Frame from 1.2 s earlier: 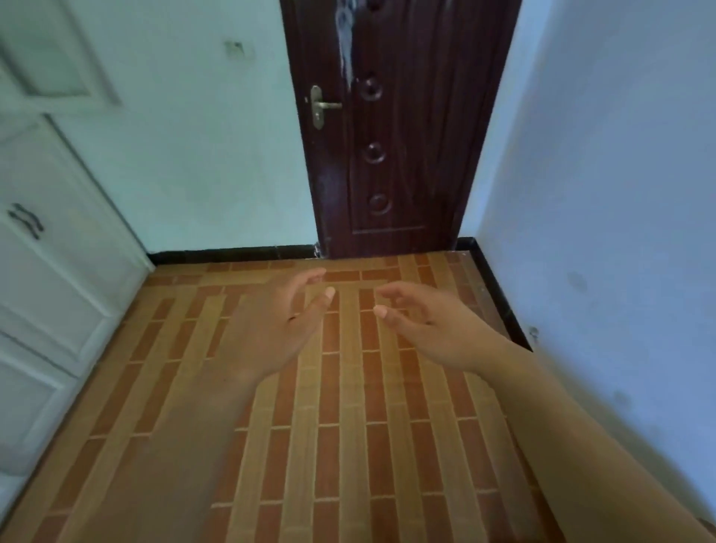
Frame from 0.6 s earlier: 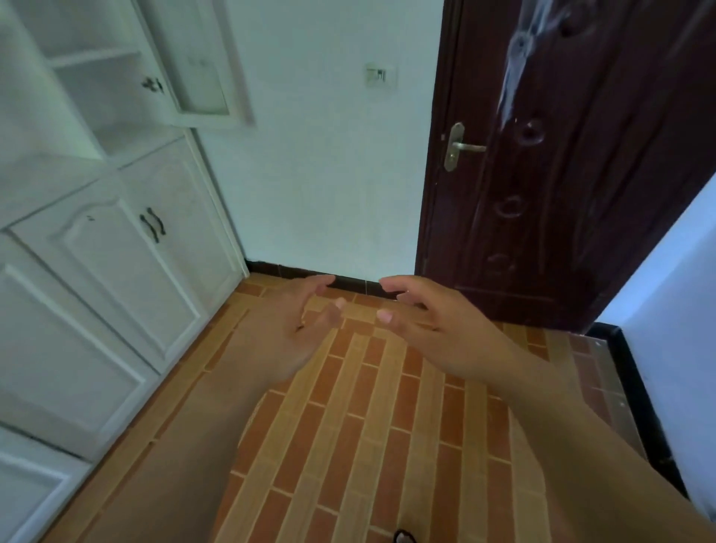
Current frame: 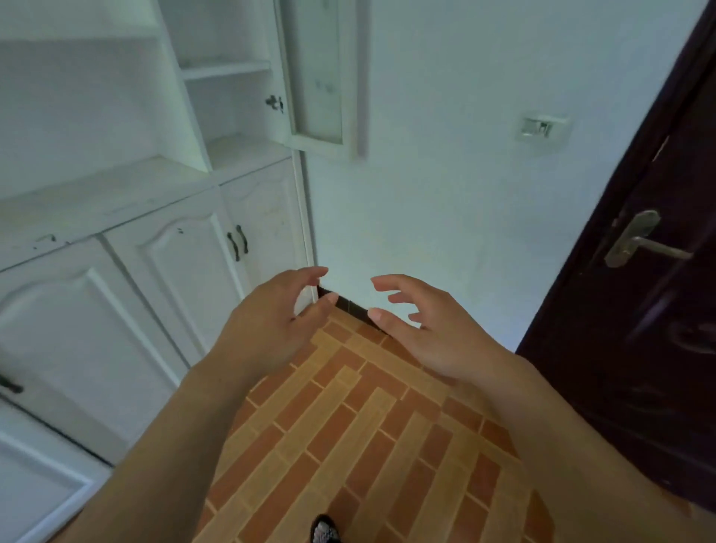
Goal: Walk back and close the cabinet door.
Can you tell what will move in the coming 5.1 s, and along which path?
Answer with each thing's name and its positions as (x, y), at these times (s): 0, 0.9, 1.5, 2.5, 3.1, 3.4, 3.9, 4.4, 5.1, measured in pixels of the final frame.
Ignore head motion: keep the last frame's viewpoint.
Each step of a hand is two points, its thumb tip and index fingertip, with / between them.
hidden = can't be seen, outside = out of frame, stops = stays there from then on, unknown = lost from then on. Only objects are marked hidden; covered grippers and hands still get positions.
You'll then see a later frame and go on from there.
white glass-paneled cabinet door: (317, 73) (317, 73) (317, 73) outside outside outside outside outside outside
left hand: (335, 292)/(330, 265) (309, 114)/(304, 103) (343, 57)/(340, 42) (336, 24)/(328, 4) (307, 14)/outside (274, 9)/outside (212, 8)/outside (196, 9)/outside (181, 9)/outside
right hand: (371, 305)/(368, 277) (318, 116)/(320, 109) (351, 54)/(353, 46) (344, 22)/(348, 8) (327, 28)/(325, 8) (289, 28)/(288, 2) (222, 36)/(221, 5) (200, 29)/outside (184, 26)/outside

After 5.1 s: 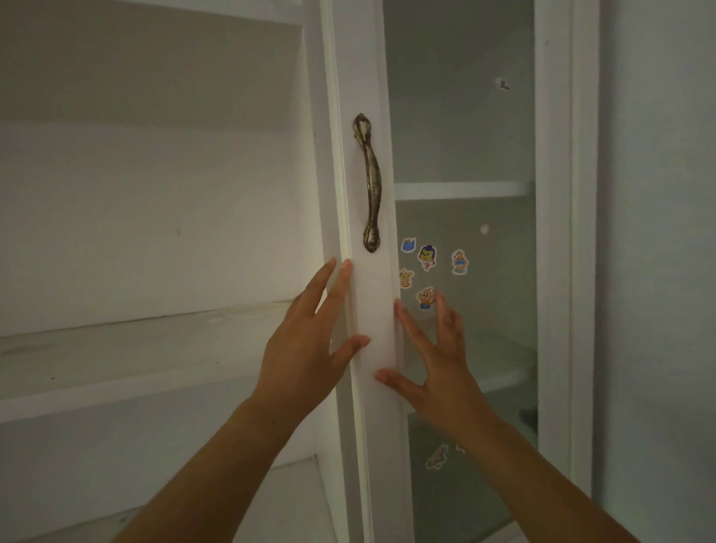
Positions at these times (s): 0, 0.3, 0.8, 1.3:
left hand: (375, 336)/(347, 257) (371, 333)/(345, 263) (359, 326)/(334, 259) (371, 328)/(339, 265)
right hand: (374, 367)/(403, 300) (370, 367)/(399, 299) (361, 355)/(393, 293) (369, 344)/(389, 290)

